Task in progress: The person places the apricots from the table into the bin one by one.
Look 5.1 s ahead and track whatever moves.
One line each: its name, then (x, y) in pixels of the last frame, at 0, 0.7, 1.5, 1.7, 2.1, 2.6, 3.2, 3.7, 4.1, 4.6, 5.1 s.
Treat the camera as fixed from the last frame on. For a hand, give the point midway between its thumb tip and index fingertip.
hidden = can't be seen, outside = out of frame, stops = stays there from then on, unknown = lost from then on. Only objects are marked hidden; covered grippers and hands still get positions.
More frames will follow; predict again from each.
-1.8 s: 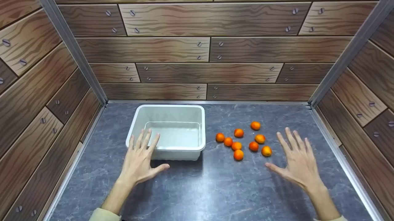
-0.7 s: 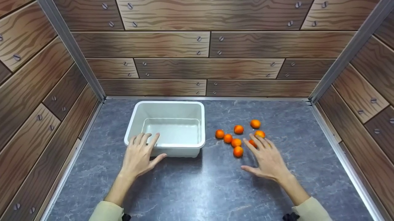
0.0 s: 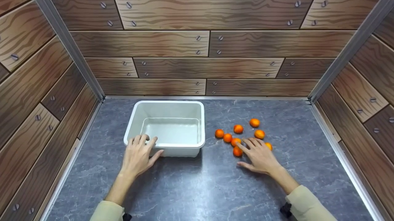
small orange apricot: (238, 152) (237, 153) (235, 150) (233, 147) (229, 143) (220, 135) (202, 134) (192, 131) (188, 130) (192, 143) (192, 143)
right hand: (241, 155) (241, 154) (238, 151) (237, 149) (232, 143) (222, 136) (205, 133) (194, 131) (190, 130) (191, 128) (200, 128)

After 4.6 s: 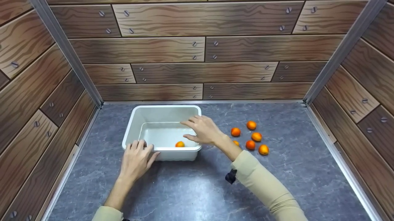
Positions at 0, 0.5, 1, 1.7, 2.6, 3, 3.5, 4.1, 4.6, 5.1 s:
small orange apricot: (235, 144) (235, 144) (235, 144) (235, 144) (235, 144) (235, 144) (234, 145) (234, 141) (228, 137) (221, 133)
right hand: (189, 132) (198, 131) (212, 133) (229, 139) (236, 146) (235, 147) (236, 147) (237, 143) (231, 139) (224, 135)

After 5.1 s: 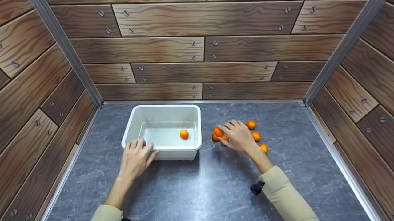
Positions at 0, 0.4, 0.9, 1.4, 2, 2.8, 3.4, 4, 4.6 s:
small orange apricot: (219, 131) (210, 126) (200, 125) (190, 127) (184, 130) (145, 145) stops
right hand: (223, 134) (215, 129) (204, 128) (195, 131) (189, 133) (188, 134) (193, 134) (203, 134) (213, 136)

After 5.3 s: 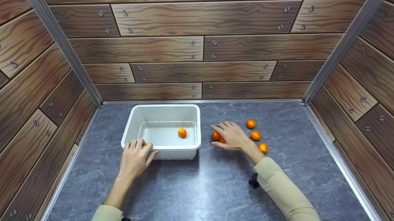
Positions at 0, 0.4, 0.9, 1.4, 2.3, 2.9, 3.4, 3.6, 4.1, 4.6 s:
small orange apricot: (216, 136) (216, 136) (216, 136) (215, 136) (213, 132) (209, 125) (205, 119) (202, 120) (192, 122) (186, 126)
right hand: (217, 137) (216, 137) (217, 137) (218, 138) (216, 134) (212, 127) (207, 121) (204, 122) (195, 126) (189, 129)

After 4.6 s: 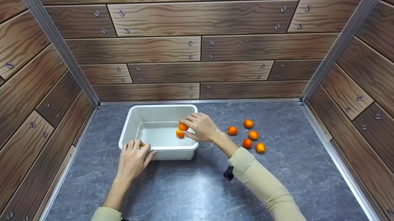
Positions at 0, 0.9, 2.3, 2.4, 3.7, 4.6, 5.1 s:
small orange apricot: (183, 126) (176, 137) stops
right hand: (187, 129) (185, 132) (207, 132) (209, 133) (222, 139) (224, 141) (222, 138)

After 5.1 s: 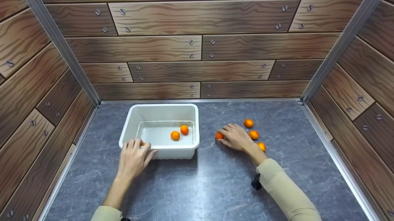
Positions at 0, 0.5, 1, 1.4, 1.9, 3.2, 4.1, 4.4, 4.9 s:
small orange apricot: (220, 136) (215, 130) (210, 123) (202, 123) (191, 125) (183, 131) (180, 145) stops
right hand: (223, 138) (218, 133) (213, 127) (206, 126) (196, 129) (186, 134) (198, 133) (206, 133) (219, 130)

